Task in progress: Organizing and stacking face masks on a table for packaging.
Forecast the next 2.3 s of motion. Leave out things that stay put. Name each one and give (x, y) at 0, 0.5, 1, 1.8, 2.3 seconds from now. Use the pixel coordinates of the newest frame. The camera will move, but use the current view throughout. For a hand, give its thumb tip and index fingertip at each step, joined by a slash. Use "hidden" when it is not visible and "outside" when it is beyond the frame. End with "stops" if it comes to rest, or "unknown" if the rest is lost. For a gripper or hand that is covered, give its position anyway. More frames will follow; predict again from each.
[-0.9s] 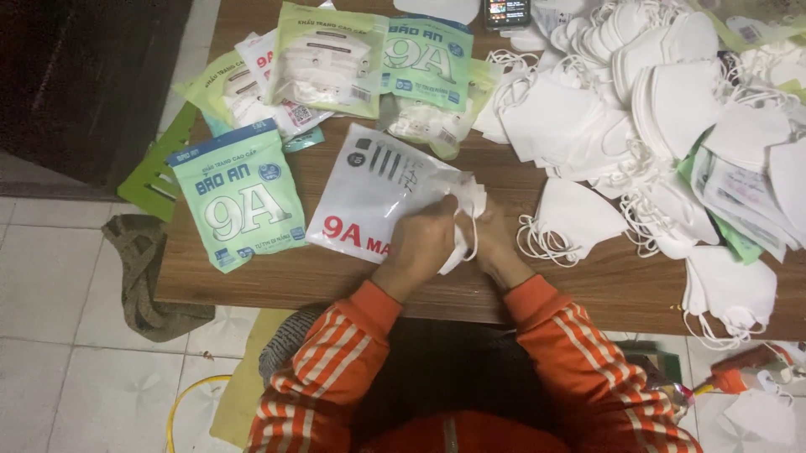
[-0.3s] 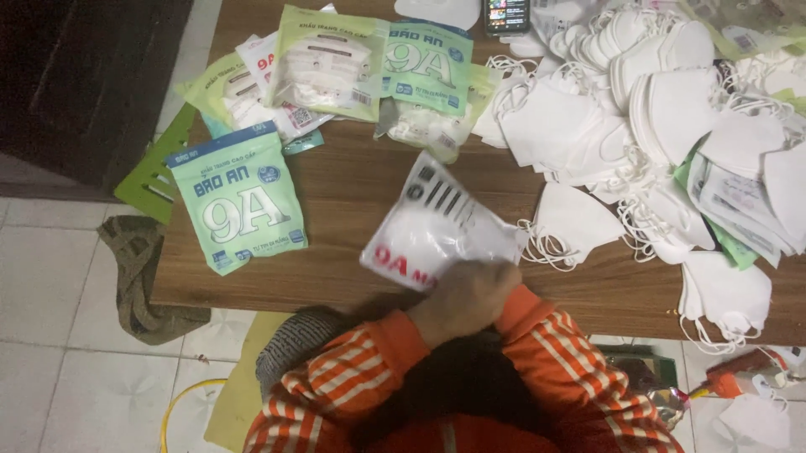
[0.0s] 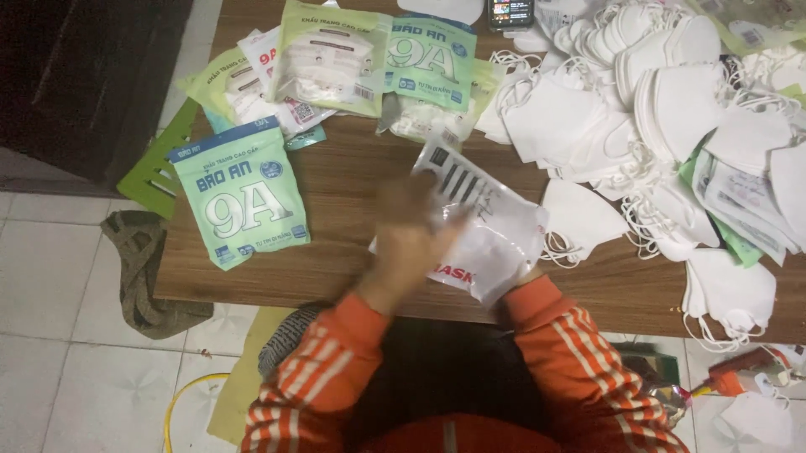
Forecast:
white 9A MASK plastic bag: (469, 224) (451, 199) (294, 114) (326, 150) (326, 150)
small stack of white face masks: (579, 219) (579, 219) (579, 219) (512, 209) (515, 208)
left hand: (477, 209)/(444, 184) (400, 191)/(399, 189) (288, 156)/(294, 139) (468, 217)/(470, 201) (468, 207)/(456, 186)
right hand: (485, 199)/(482, 190) (491, 185)/(483, 178) (541, 166)/(543, 160) (515, 212)/(530, 187) (515, 220)/(528, 204)

